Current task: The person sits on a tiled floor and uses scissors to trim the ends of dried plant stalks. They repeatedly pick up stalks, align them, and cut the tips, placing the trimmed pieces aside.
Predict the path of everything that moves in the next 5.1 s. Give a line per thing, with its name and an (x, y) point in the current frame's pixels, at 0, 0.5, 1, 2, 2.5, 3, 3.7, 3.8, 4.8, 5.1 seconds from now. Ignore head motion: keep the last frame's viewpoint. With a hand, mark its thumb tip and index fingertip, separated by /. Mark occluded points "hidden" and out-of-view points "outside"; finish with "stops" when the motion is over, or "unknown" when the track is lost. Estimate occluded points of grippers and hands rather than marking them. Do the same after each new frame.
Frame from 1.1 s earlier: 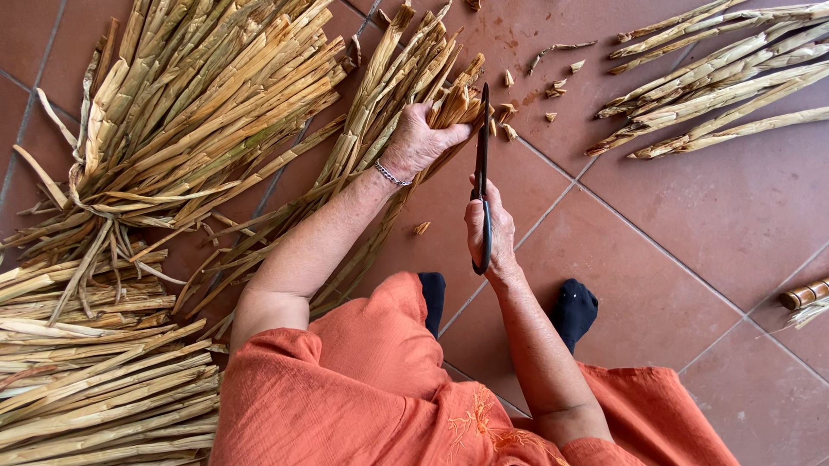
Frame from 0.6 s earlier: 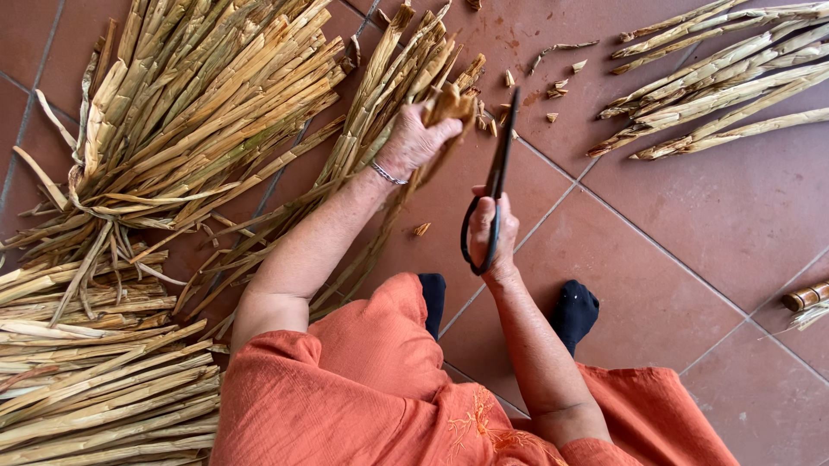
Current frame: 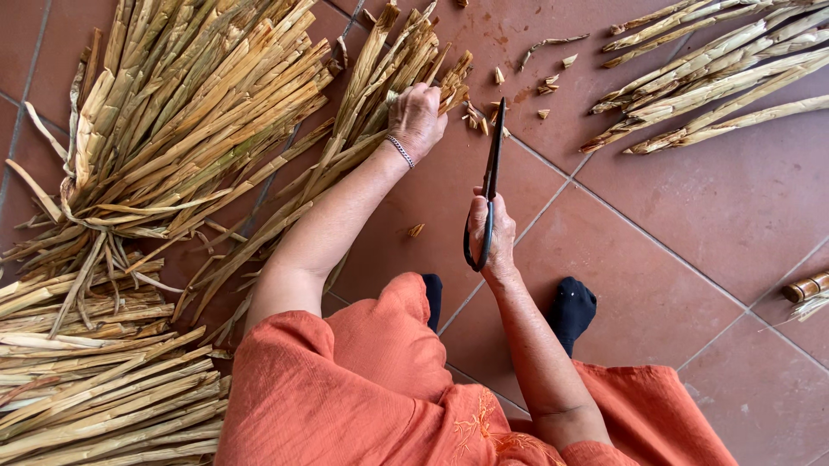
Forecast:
black metal scissors: (488, 185) (526, 145) (534, 145) (469, 174) (495, 179) (502, 172) (544, 146) (544, 146) (472, 171) (469, 171)
small bunch of dried stalks: (382, 149) (414, 187) (414, 192) (404, 175) (383, 154) (399, 163) (418, 193) (418, 194) (410, 173) (410, 173)
left hand: (443, 114)/(436, 103) (467, 160)/(471, 142) (470, 161)/(474, 140) (444, 119)/(446, 110) (440, 95)/(430, 78) (450, 120)/(442, 110) (478, 165)/(484, 139) (477, 165)/(482, 139) (447, 127)/(448, 102) (447, 126)/(447, 103)
right hand: (477, 196)/(479, 191) (477, 167)/(501, 148) (489, 159)/(510, 136) (460, 195)/(464, 185) (486, 186)/(476, 188) (484, 185)/(487, 178) (492, 162)/(521, 137) (490, 161)/(519, 138) (461, 192)/(463, 169) (458, 195)/(465, 167)

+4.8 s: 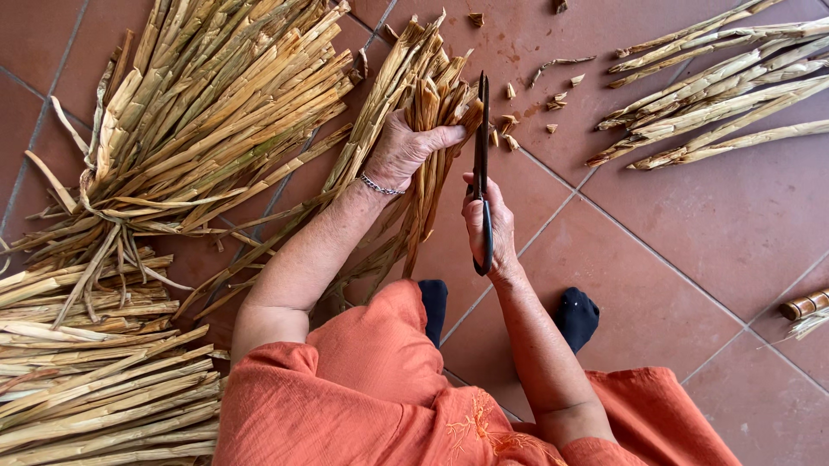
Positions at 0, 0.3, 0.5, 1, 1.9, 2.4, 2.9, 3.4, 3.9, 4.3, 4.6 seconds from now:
black metal scissors: (481, 176) (478, 176) (481, 177) (520, 173) (501, 173) (490, 173) (514, 175) (498, 180) (501, 170) (497, 172) (510, 172)
small bunch of dried stalks: (420, 176) (420, 176) (421, 177) (398, 163) (409, 159) (427, 179) (404, 164) (397, 153) (430, 177) stops
left hand: (458, 132)/(460, 108) (458, 131)/(459, 108) (462, 136)/(463, 116) (443, 103)/(444, 91) (454, 113)/(444, 109) (473, 142)/(474, 130) (443, 108)/(441, 103) (441, 98)/(443, 94) (471, 141)/(477, 121) (480, 137)/(486, 121) (474, 132)/(474, 116)
right hand: (470, 197)/(471, 175) (467, 199)/(474, 173) (468, 197)/(475, 176) (510, 181)/(498, 180) (491, 186)/(493, 176) (483, 187)/(483, 173) (503, 183)/(493, 186) (488, 189)/(483, 191) (491, 185)/(494, 167) (486, 187)/(490, 175) (498, 182)/(493, 181)

